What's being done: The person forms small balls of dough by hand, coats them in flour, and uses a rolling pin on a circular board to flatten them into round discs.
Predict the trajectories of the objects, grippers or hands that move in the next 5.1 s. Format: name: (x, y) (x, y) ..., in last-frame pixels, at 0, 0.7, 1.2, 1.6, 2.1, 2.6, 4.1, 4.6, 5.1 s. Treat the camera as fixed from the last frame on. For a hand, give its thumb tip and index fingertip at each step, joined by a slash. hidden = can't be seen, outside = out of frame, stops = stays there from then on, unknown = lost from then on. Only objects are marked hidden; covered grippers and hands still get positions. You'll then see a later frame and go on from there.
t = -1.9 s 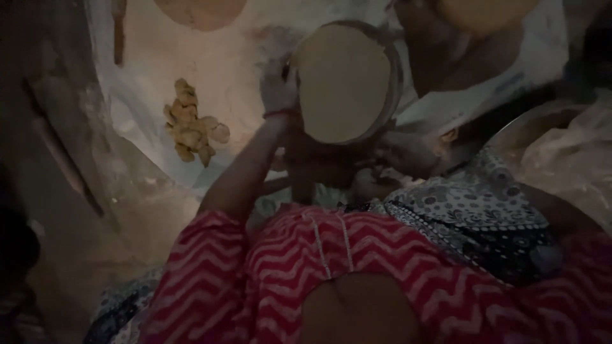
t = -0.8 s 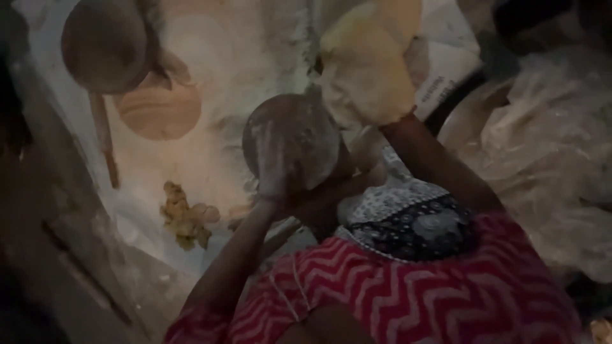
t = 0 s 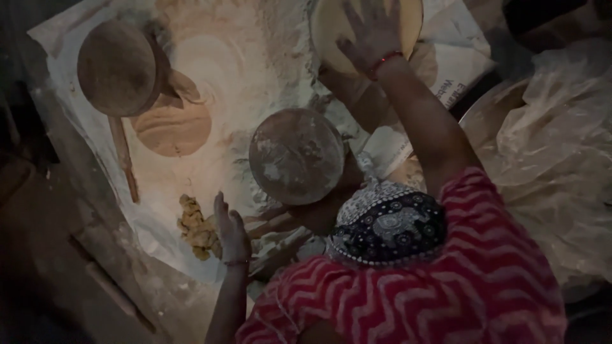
flat round dough disc: (366, 27) (396, 43) stops
dough ball / flat disc: hidden hidden (204, 205) (209, 213) (282, 174) (285, 162) (291, 168) (276, 168) (283, 154)
wooden rolling pin: (298, 216) (298, 216) (298, 216) (298, 216) (298, 216) (298, 216) (298, 216) (298, 216) (329, 195)
left hand: (234, 210)/(221, 195) (215, 202)/(202, 198) (212, 208)/(206, 204) (191, 216)/(207, 210) (261, 169)/(264, 142) (275, 135)/(283, 112) (262, 166)/(290, 163) (245, 168)/(272, 149) (292, 149)/(264, 137)
right hand: (338, 44)/(344, 4) (389, 148)/(339, 132) (375, 150)/(321, 141) (369, 141)/(324, 131) (270, 183)/(245, 163) (272, 175)/(248, 154) (289, 182)/(290, 175) (384, 102)/(378, 92) (409, 166)/(400, 156)

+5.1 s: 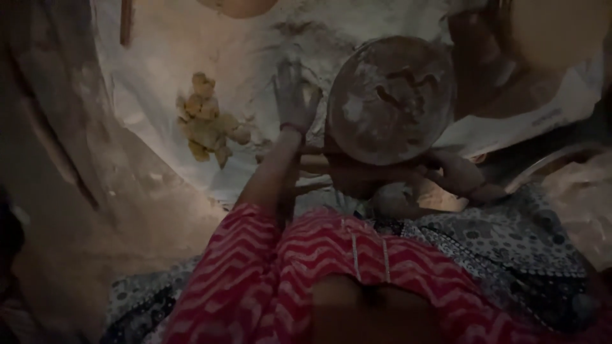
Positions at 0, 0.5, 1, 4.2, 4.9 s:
dough ball / flat disc: (306, 93) (309, 94) (388, 104) (393, 86) (389, 87)
wooden rolling pin: (346, 166) (347, 170) (353, 177) (387, 95) (344, 179)
left hand: (319, 93)/(297, 62) (320, 103)/(311, 85) (393, 145)/(406, 108) (323, 65)/(322, 22) (391, 64)/(389, 52)
right hand: (425, 172)/(420, 157) (419, 180)/(415, 166) (417, 189)/(419, 176) unknown

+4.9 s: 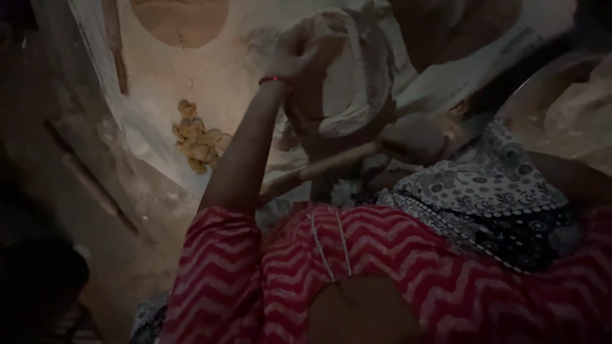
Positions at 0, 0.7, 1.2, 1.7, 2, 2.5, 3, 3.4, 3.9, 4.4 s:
dough ball / flat disc: (327, 69) (349, 115) (327, 101) (324, 81) (324, 81) (324, 81) (298, 81) (329, 92) (324, 84) (324, 84)
wooden rolling pin: (323, 166) (329, 179) (321, 146) (328, 60) (334, 124) (327, 137) (316, 169) (325, 144) (328, 65) (321, 60)
left hand: (320, 47)/(316, 38) (358, 123)/(366, 97) (320, 130)/(326, 100) (259, 60)/(247, 33) (272, 119)/(260, 86) (288, 124)/(277, 95) (327, 118)/(341, 81) (316, 129)/(309, 101) (253, 54)/(240, 32) (244, 51)/(226, 20)
right hand: (388, 152)/(384, 144) (382, 161)/(372, 150) (394, 141)/(388, 128) (400, 73)/(401, 31) (390, 109)/(389, 68) (390, 135)/(378, 111) (390, 148)/(376, 137) (397, 135)/(385, 117) (405, 72)/(407, 30) (400, 73)/(394, 38)

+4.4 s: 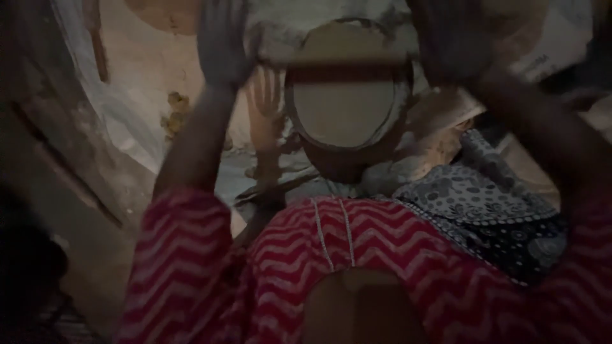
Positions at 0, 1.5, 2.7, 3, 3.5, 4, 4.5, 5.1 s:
dough ball / flat disc: (344, 84) (344, 84) (344, 84) (344, 84) (346, 95) (345, 98) (346, 81) (344, 94)
wooden rolling pin: (339, 57) (342, 126) (341, 91) (347, 129) (341, 155) (340, 69) (350, 149) (348, 76)
left hand: (260, 39)/(243, 4) (280, 119)/(271, 82) (265, 79)/(249, 36) (306, 121)/(297, 82) (361, 105)/(349, 65) (256, 63)/(245, 34) (355, 133)/(385, 101) (287, 47)/(268, 7)
right hand: (419, 79)/(418, 42) (417, 129)/(410, 102) (412, 100)/(417, 65) (412, 140)/(398, 121) (406, 146)/(398, 134) (414, 77)/(415, 36) (409, 150)/(406, 137) (432, 91)/(438, 78)

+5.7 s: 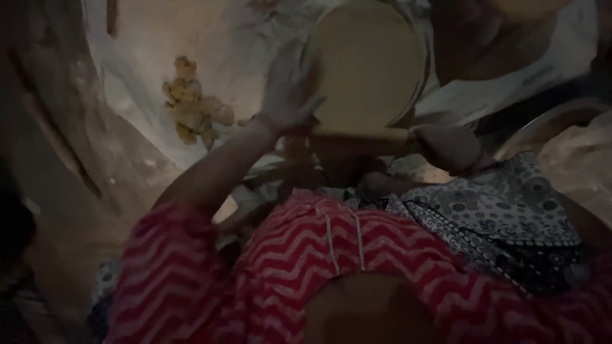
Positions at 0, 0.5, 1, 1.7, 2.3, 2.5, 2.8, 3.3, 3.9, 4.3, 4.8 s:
dough ball / flat disc: (363, 67) (361, 84) (353, 88) (360, 64) (320, 73) (420, 40) (471, 2) outside outside outside outside
wooden rolling pin: (344, 131) (347, 153) (356, 60) (340, 140) (331, 133) stops
left hand: (325, 99)/(318, 55) (388, 95)/(380, 53) unknown
right hand: (417, 145)/(413, 140) (415, 148)/(411, 140) (436, 76)/(442, 70) (402, 122)/(399, 117) (364, 97)/(351, 57) (398, 65)/(399, 28) (446, 25)/outside outside outside outside (374, 65)/(363, 39)

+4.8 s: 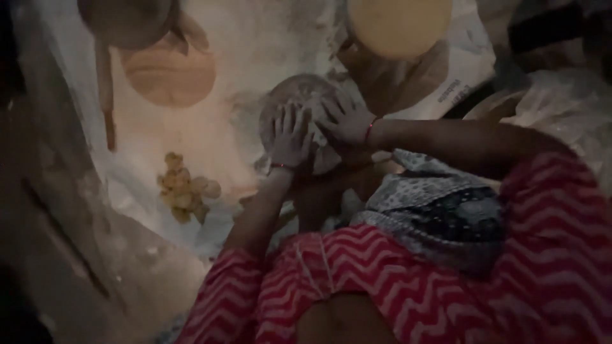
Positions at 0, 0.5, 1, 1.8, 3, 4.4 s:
small dough ball: hidden hidden (177, 193) (204, 196) (182, 187) (230, 136)
left hand: (311, 136)/(304, 109) (273, 151)/(257, 136) (193, 194)/(185, 191) (209, 175)/(216, 163) (170, 180)/(180, 151) (222, 126)/(200, 115)
right hand: (331, 128)/(316, 111) (327, 147)/(307, 125) (340, 164)/(303, 127) (184, 206)/(154, 194) (168, 200)/(145, 178) (358, 169)/(351, 158)

